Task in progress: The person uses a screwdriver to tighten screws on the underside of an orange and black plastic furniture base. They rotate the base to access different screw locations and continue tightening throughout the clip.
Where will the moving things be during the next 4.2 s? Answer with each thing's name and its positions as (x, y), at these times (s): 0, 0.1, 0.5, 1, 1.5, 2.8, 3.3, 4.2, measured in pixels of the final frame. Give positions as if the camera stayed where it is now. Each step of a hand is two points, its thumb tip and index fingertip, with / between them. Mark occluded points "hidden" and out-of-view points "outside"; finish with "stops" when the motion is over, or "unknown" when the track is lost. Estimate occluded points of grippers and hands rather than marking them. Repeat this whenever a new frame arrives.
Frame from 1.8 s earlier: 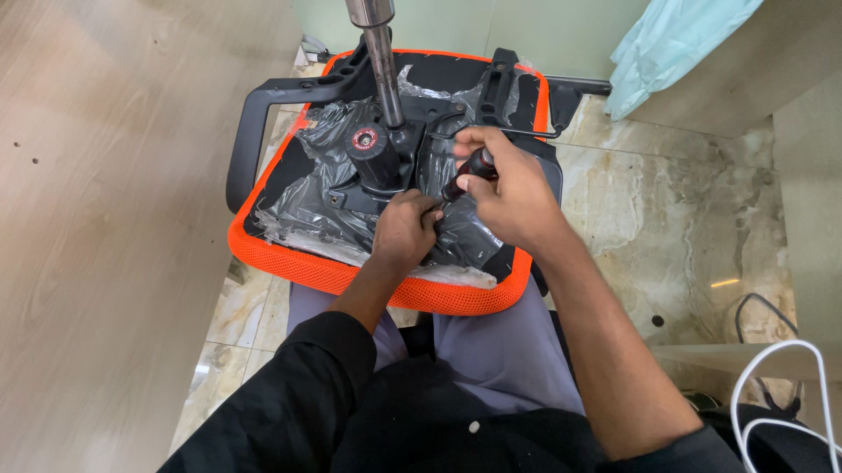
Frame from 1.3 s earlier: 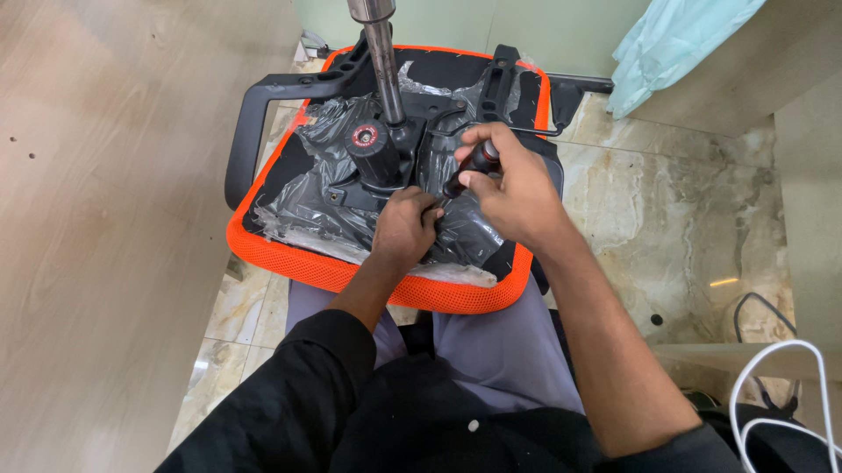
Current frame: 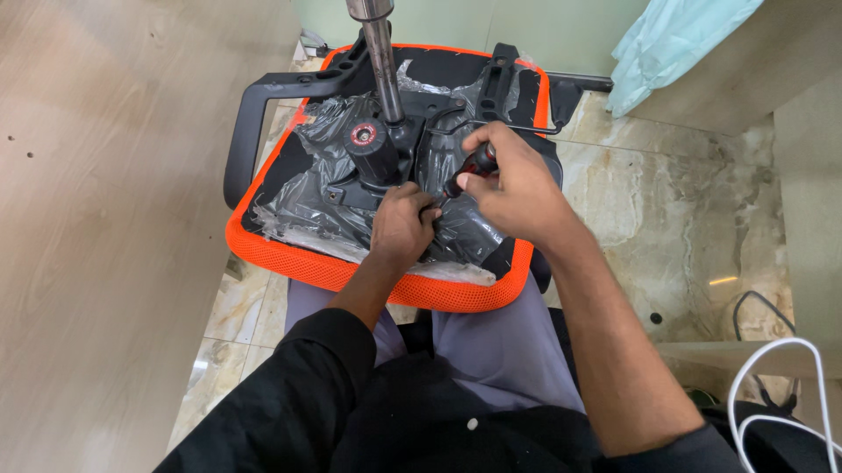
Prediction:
right hand: (458, 174)/(470, 147) (457, 176)/(464, 150) (453, 172)/(464, 135) (462, 172)/(462, 137) (466, 178)/(470, 143) (459, 160)/(489, 147) (440, 157)/(476, 147) (465, 179)/(473, 146)

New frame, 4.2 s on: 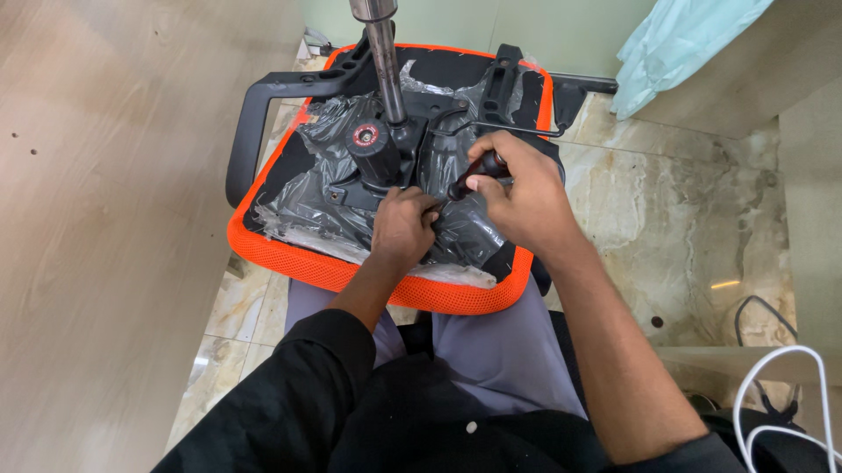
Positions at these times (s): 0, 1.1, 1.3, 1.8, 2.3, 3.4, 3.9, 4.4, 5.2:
right hand: (468, 182)/(477, 150) (473, 172)/(478, 141) (468, 157)/(494, 152) (463, 160)/(492, 149) (461, 169)/(476, 153) (456, 164)/(488, 149) (461, 162)/(490, 147) (463, 164)/(485, 152) (467, 185)/(472, 153)

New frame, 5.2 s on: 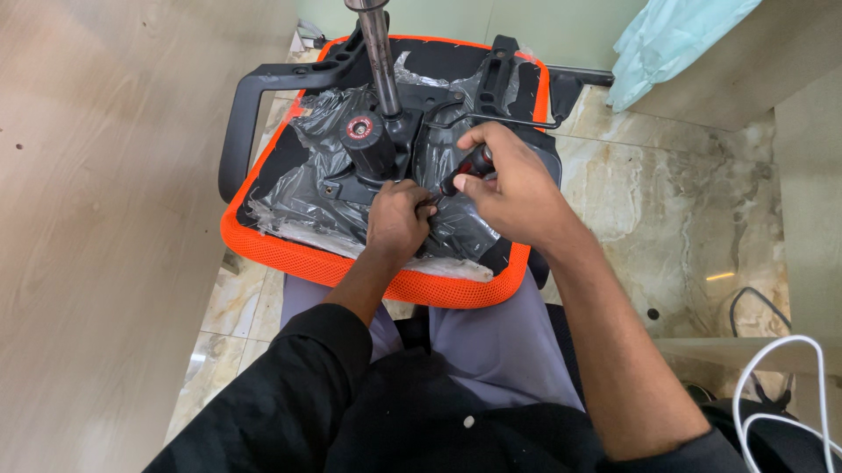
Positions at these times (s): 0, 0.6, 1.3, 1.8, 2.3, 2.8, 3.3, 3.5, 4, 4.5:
right hand: (463, 179)/(468, 146) (454, 179)/(454, 134) (446, 163)/(468, 144) (454, 163)/(474, 141) (450, 176)/(465, 150) (459, 180)/(466, 147) (465, 186)/(470, 151) (454, 168)/(481, 149) (455, 162)/(481, 145) (462, 180)/(468, 153)

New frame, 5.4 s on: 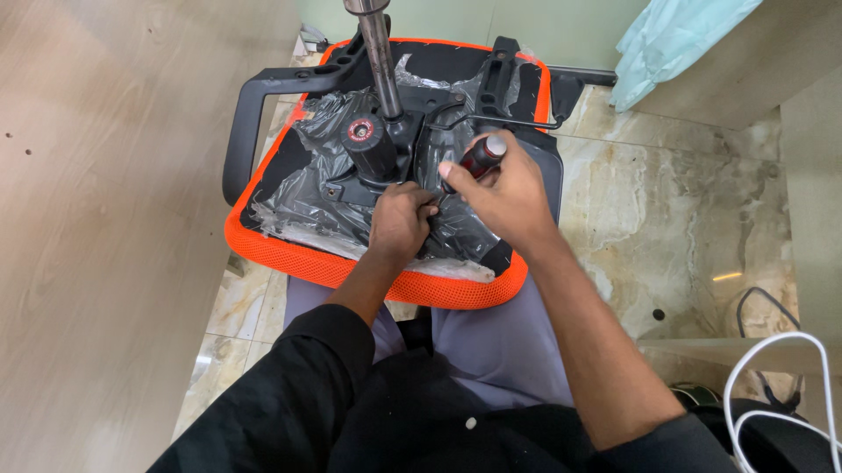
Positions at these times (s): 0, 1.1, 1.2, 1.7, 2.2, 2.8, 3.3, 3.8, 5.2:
orange and black chair seat base: (395, 167) (395, 169) (394, 169) (395, 168) (395, 168) (392, 168) (393, 167) (417, 169) (417, 159)
red and black screwdriver: (464, 171) (464, 167) (459, 166) (461, 168) (473, 173) (446, 224) (452, 235) (451, 229) (422, 234)
left hand: (432, 207)/(435, 199) (432, 208)/(436, 202) (430, 208)/(434, 202) (432, 208)/(436, 202) (429, 210)/(437, 201) (408, 213)/(411, 202) (286, 209)/(237, 219) (307, 240)/(288, 253) (299, 214)/(278, 244)
right hand: (447, 171)/(470, 149) (448, 168)/(466, 139) (457, 172)/(464, 139) (454, 174)/(462, 142) (463, 180)/(479, 144) (414, 213)/(419, 215) (418, 230)/(424, 229) (427, 214)/(449, 227) (439, 223)/(422, 204)

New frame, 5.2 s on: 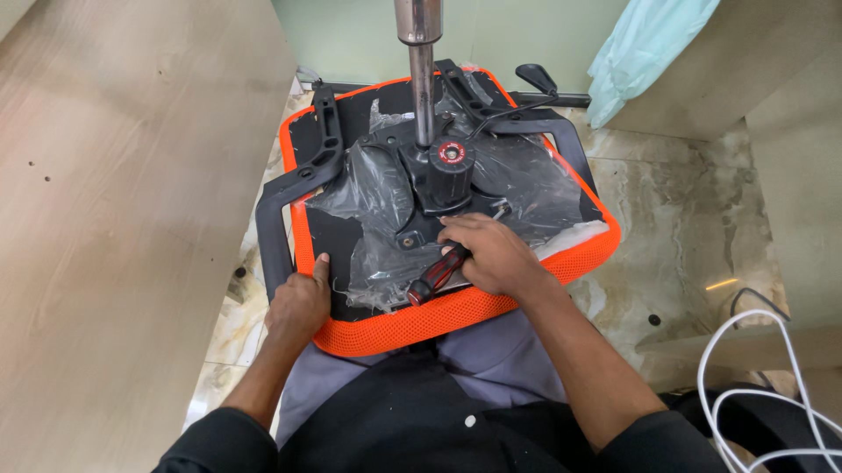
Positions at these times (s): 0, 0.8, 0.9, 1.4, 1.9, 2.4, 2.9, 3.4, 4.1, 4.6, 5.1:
orange and black chair seat base: (432, 197) (432, 189) (431, 189) (418, 191) (416, 196) (415, 198) (414, 198) (416, 196) (422, 204) stops
red and black screwdriver: (446, 265) (447, 261) (445, 261) (444, 257) (418, 261) (417, 272) (425, 271) (427, 275) (447, 183) (460, 193) (476, 198)
left hand: (322, 256)/(299, 288) (286, 247)/(288, 215) (277, 243)/(261, 211) (279, 249)/(256, 242) (291, 269)/(263, 258) (292, 267)/(262, 255) (289, 268)/(261, 249) (331, 208)/(325, 199) (436, 249)/(434, 231) (439, 265)/(438, 252) (437, 252)/(439, 240)
right hand: (461, 254)/(443, 238) (458, 251)/(446, 239) (457, 248)/(447, 237) (462, 243)/(445, 229) (444, 253)/(426, 239) (445, 263)/(426, 248) (454, 266)/(436, 248) (453, 267)/(433, 252) (441, 196)/(436, 185) (438, 213)/(448, 195) (455, 213)/(469, 187)

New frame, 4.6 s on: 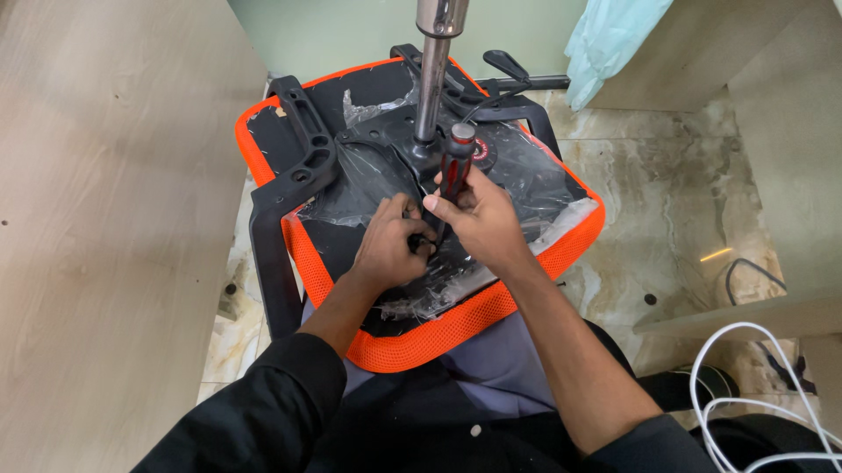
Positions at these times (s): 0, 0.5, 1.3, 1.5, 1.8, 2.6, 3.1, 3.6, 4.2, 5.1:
red and black screwdriver: (453, 177) (469, 182) (469, 192) (476, 192) (479, 195) (474, 190) (481, 190) (484, 187) (478, 173) (475, 180)
left hand: (433, 253)/(431, 240) (430, 240)/(431, 227) (432, 237)/(431, 228) (433, 236)/(435, 228) (436, 234)/(439, 220) (437, 234)/(441, 219) (439, 241)/(443, 221) (436, 241)/(446, 218) (434, 241)/(440, 217) (440, 234)/(437, 224)
right hand: (431, 199)/(440, 180) (448, 198)/(461, 171) (435, 203)/(455, 203) (455, 201)/(470, 166) (449, 196)/(473, 182) (468, 189)/(483, 142) (464, 183)/(492, 162) (468, 176)/(498, 159) (458, 162)/(489, 143) (458, 175)/(481, 153)

